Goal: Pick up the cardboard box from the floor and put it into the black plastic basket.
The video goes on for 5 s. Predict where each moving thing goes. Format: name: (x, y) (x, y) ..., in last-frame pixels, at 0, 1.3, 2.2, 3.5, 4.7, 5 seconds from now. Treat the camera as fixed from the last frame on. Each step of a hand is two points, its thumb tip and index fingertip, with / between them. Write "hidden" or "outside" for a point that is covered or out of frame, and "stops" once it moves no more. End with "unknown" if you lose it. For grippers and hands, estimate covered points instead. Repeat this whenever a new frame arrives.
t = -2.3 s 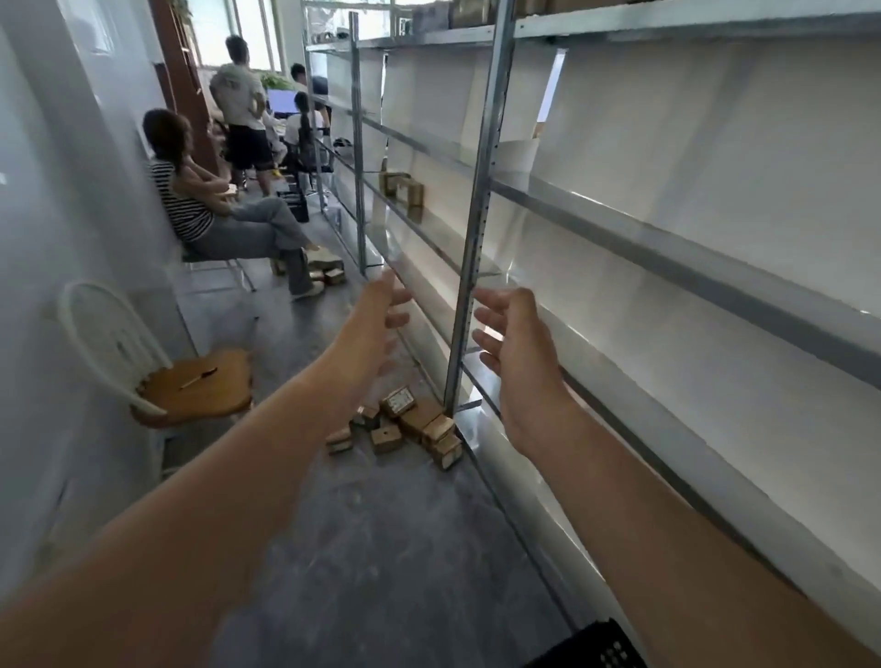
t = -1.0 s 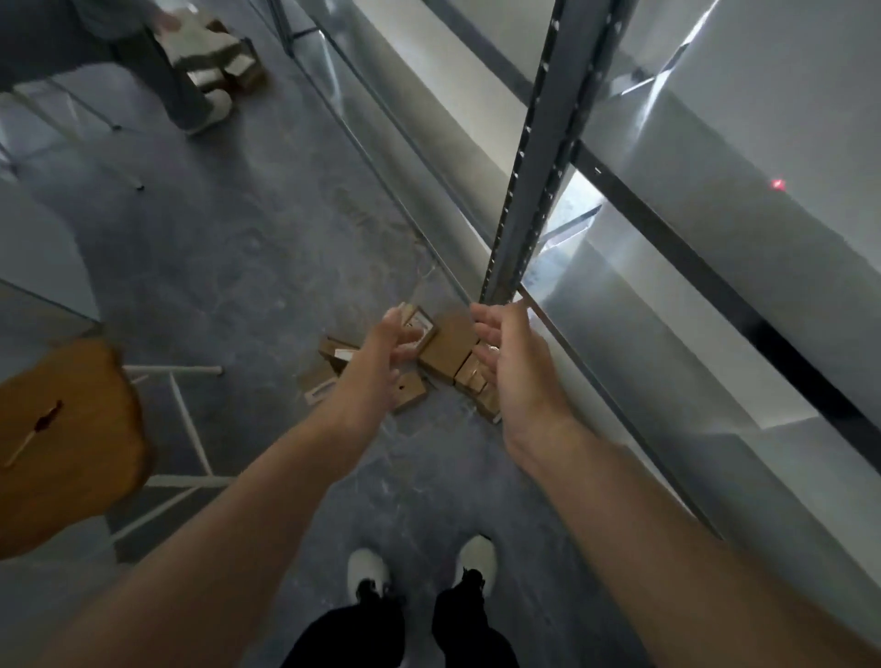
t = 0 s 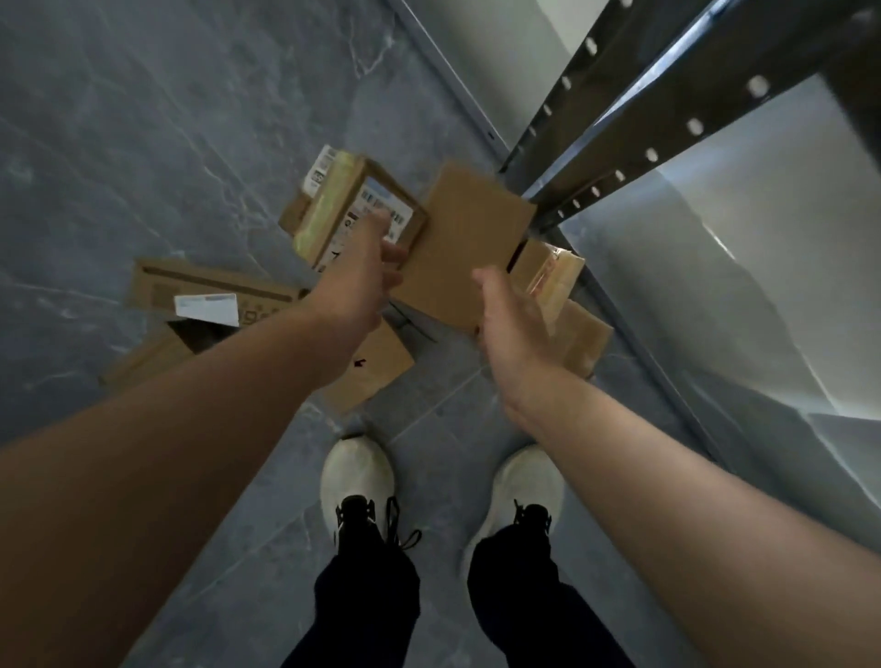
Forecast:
left hand: (387, 212)/(420, 256) (390, 198)/(394, 232) unknown
right hand: (469, 265)/(447, 282) (491, 256)/(479, 264) unknown

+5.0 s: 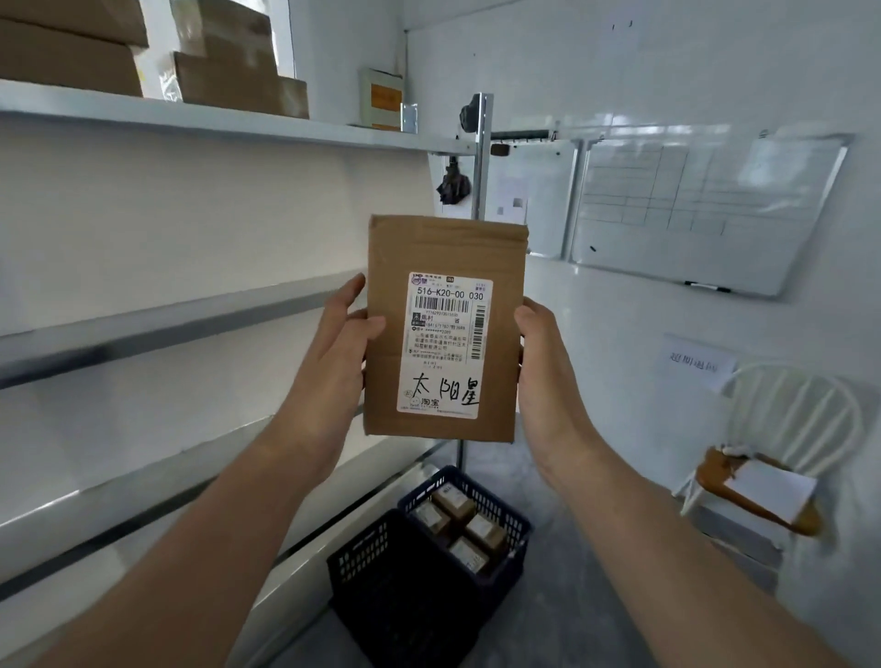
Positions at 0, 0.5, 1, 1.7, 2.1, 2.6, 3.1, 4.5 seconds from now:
flat cardboard box with handwritten Chinese characters: (445, 328) (440, 346) (457, 350) (409, 414) (404, 467) (394, 528) (391, 567) (397, 574)
left hand: (372, 313)/(372, 272) (404, 327)/(406, 316) (435, 332)/(434, 328) (385, 386)/(387, 398) (387, 435)/(393, 447) (378, 511)/(388, 511) (377, 549)/(389, 553) (381, 536)/(391, 536)
right hand: (526, 316)/(495, 312) (486, 325)/(477, 324) (491, 322)/(478, 332) (435, 375)/(424, 391) (432, 436)/(423, 446) (410, 492)/(406, 501) (399, 530)/(403, 546) (393, 523)/(390, 541)

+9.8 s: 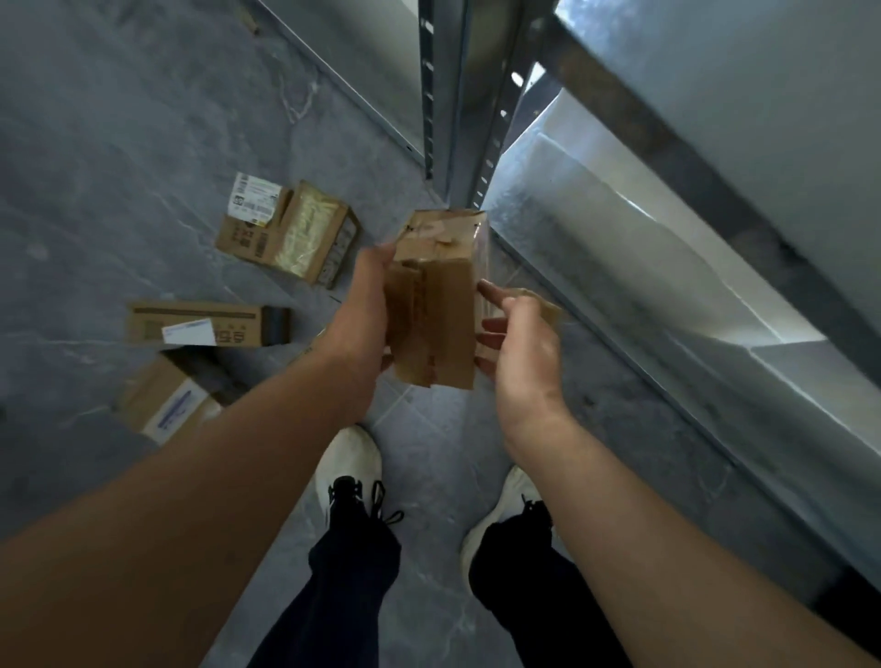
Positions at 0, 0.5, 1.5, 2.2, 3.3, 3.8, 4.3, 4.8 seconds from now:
small taped cardboard box with torn label: (438, 299) (388, 370) hidden hidden hidden hidden hidden hidden
left hand: (387, 243)/(437, 273) (169, 257)/(283, 339) unknown
right hand: (507, 295)/(469, 291) (466, 384)/(451, 423) unknown

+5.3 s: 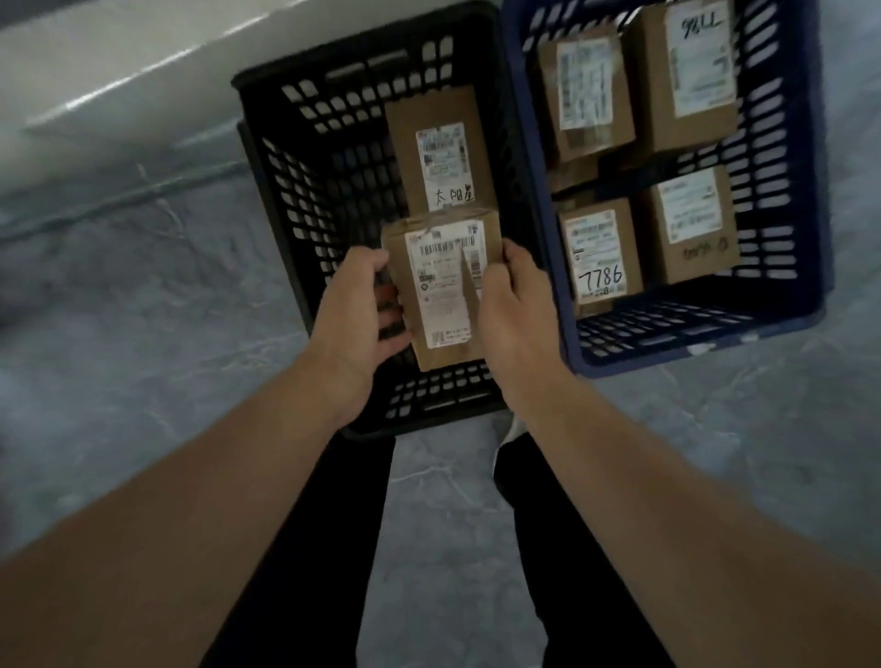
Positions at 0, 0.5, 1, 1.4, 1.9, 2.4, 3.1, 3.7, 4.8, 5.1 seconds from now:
small taped cardboard box with torn label: (446, 288) (461, 302) (468, 290) (467, 298) (467, 298) (467, 298) hidden hidden hidden hidden
left hand: (391, 254)/(425, 261) (418, 275)/(440, 284) (428, 266)/(452, 274) (416, 255)/(446, 268) (145, 192)/(281, 271) unknown
right hand: (495, 256)/(489, 236) (476, 280)/(485, 275) (473, 271)/(481, 266) (448, 247)/(465, 239) (449, 168)/(416, 165) unknown

